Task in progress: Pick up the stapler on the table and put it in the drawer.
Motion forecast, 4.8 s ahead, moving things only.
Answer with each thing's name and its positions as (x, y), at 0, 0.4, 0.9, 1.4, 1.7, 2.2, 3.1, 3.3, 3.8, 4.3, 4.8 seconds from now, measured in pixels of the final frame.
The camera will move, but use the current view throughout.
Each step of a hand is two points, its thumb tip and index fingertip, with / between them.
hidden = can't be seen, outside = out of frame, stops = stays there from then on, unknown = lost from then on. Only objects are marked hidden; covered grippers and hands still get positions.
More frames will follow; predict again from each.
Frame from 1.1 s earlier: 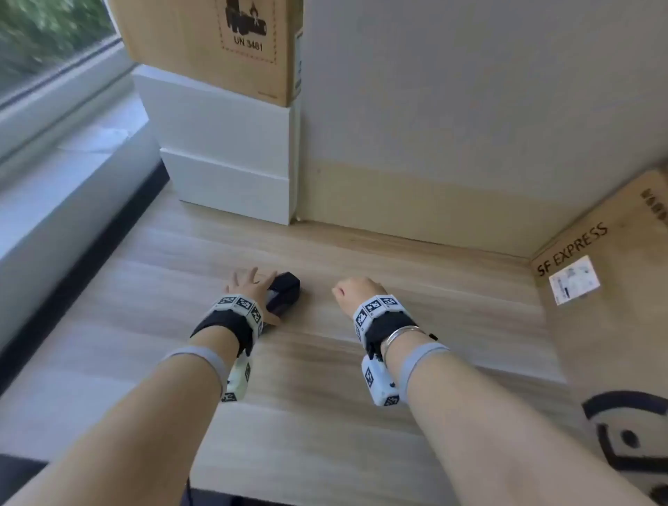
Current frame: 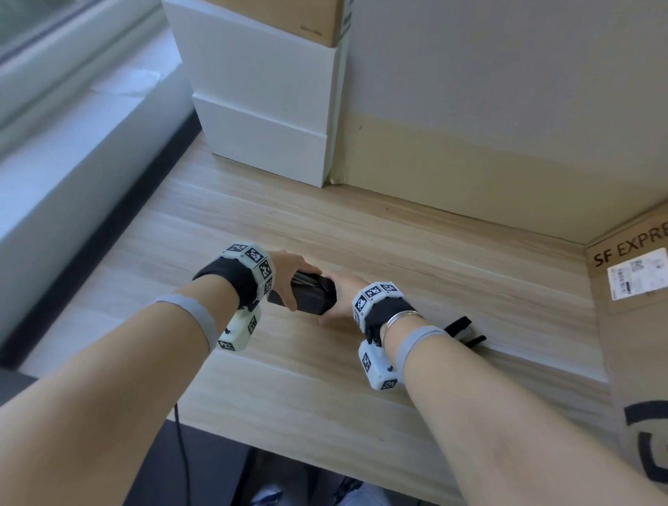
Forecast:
large black stapler: (306, 293) (313, 292) (294, 290) (164, 367) (84, 455) (119, 462) (152, 440) (142, 453) hidden hidden hidden
slim black stapler: (463, 334) (463, 334) (463, 334) (463, 334) (463, 334) (463, 334) (463, 334) (463, 334) (463, 334) (453, 331) (446, 323)
left hand: (295, 309)/(317, 270) (307, 286)/(294, 247) (291, 284)/(271, 270) (154, 364)/(152, 330) (68, 464)/(61, 438) (106, 477)/(104, 457) (145, 467)/(141, 435) (129, 455)/(127, 438) (148, 386)/(158, 390) (283, 340)/(287, 346) (301, 333)/(304, 337)
right hand: (317, 321)/(319, 285) (328, 327)/(341, 297) (293, 339)/(317, 302) (261, 350)/(270, 317) (224, 364)/(233, 327) (223, 365)/(236, 328) (218, 367)/(234, 329) (218, 366)/(232, 329) (308, 354)/(312, 334) (434, 340)/(464, 331) (426, 345)/(461, 313)

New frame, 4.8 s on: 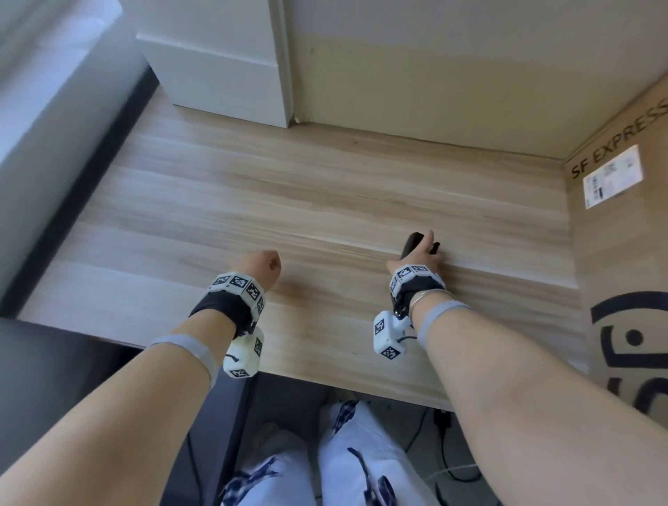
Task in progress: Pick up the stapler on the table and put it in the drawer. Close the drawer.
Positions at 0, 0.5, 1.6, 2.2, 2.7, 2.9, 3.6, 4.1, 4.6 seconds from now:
slim black stapler: (416, 246) (316, 265) (188, 407) (200, 410) (197, 417) (197, 417) (197, 417) (197, 417) hidden
grey drawer with wooden front: (204, 443) (204, 443) (204, 443) (204, 443) (204, 443) (204, 443) (189, 421) (197, 383) (206, 347)
left hand: (270, 264)/(276, 269) (209, 303)/(222, 304) (105, 452)/(119, 452) (117, 454)/(129, 452) (95, 466)/(111, 461) (77, 487)/(88, 485) outside (135, 413)/(128, 450) (177, 349)/(170, 372)
right hand: (395, 267)/(429, 234) (308, 286)/(321, 259) (181, 404)/(205, 400) (191, 408)/(215, 403) (174, 376)/(178, 376) (136, 344)/(135, 347) (216, 300)/(211, 271) stops

